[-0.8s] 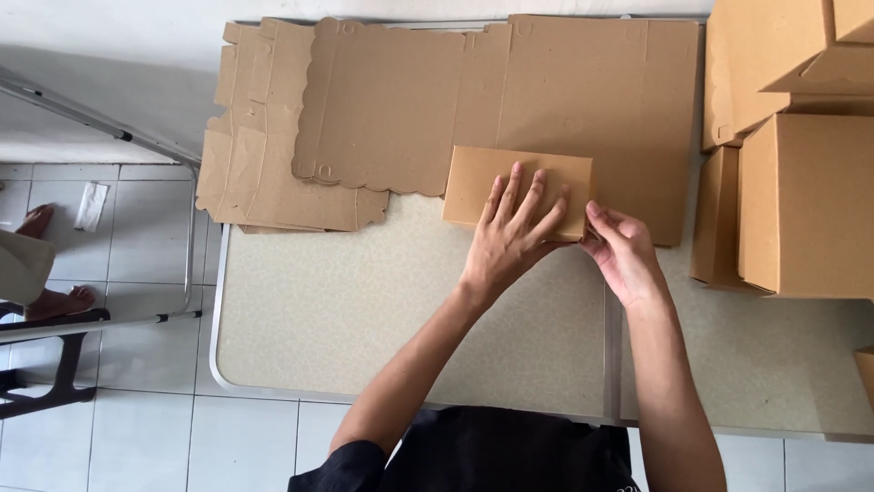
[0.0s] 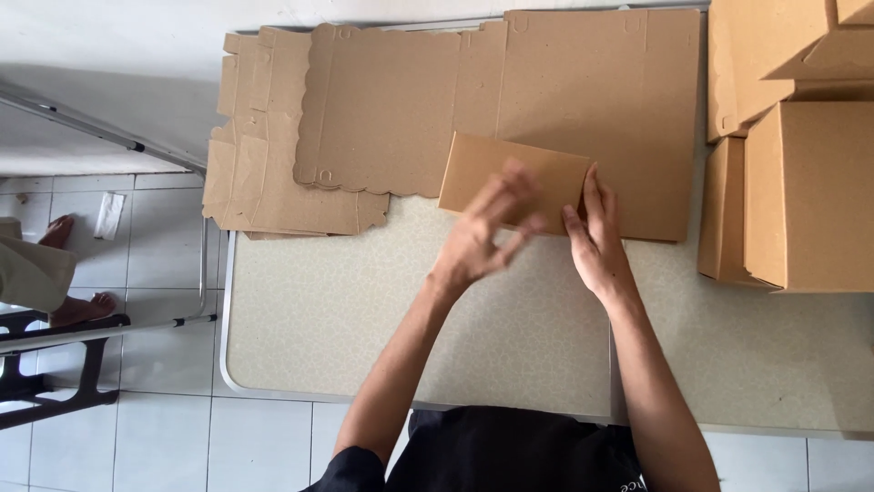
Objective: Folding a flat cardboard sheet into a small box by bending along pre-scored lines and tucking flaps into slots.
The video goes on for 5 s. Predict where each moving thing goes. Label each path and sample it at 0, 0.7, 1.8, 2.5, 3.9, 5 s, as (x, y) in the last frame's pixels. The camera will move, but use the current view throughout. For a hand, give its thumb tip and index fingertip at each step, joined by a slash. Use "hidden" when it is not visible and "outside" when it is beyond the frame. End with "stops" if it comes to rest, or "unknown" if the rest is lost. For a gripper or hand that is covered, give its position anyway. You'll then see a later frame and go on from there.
small folded brown cardboard box: (515, 183) (507, 177) (512, 195) (515, 197) (505, 207) (522, 184)
left hand: (542, 229)/(536, 184) (448, 165)/(435, 132) (441, 184)/(465, 171) (449, 189)/(471, 181) (509, 276)/(490, 163) (448, 188)/(497, 165)
right hand: (568, 208)/(594, 165) (554, 164)/(581, 121) (520, 201)/(546, 159) (548, 190)/(556, 181) (481, 213)/(521, 165) (539, 196)/(565, 162)

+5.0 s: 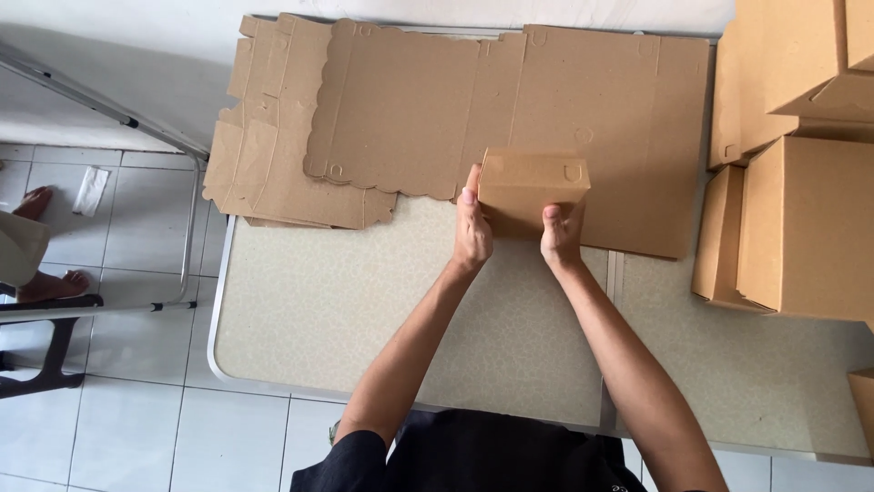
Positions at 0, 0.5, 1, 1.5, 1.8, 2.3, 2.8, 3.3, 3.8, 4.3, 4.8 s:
small folded brown cardboard box: (533, 191) (529, 186) (517, 202) (517, 209) (534, 194) (549, 202) (556, 197) (545, 184) (558, 244) (544, 221) (557, 237)
left hand: (465, 188)/(514, 170) (469, 184)/(498, 154) (513, 201)/(515, 169) (481, 190)/(506, 182) (443, 196)/(465, 185) (490, 242)/(528, 157) (484, 218)/(526, 172) (479, 195)/(507, 149) (486, 255)/(499, 171) (462, 219)/(461, 169) (461, 221)/(479, 178)
right hand: (545, 206)/(571, 175) (507, 200)/(532, 179) (517, 234)/(537, 187) (512, 242)/(532, 191) (558, 211)/(604, 98) (518, 226)/(542, 156) (535, 219)/(573, 165) (520, 223)/(545, 180) (591, 205)/(575, 250) (604, 274)/(604, 203) (607, 319)/(613, 233)

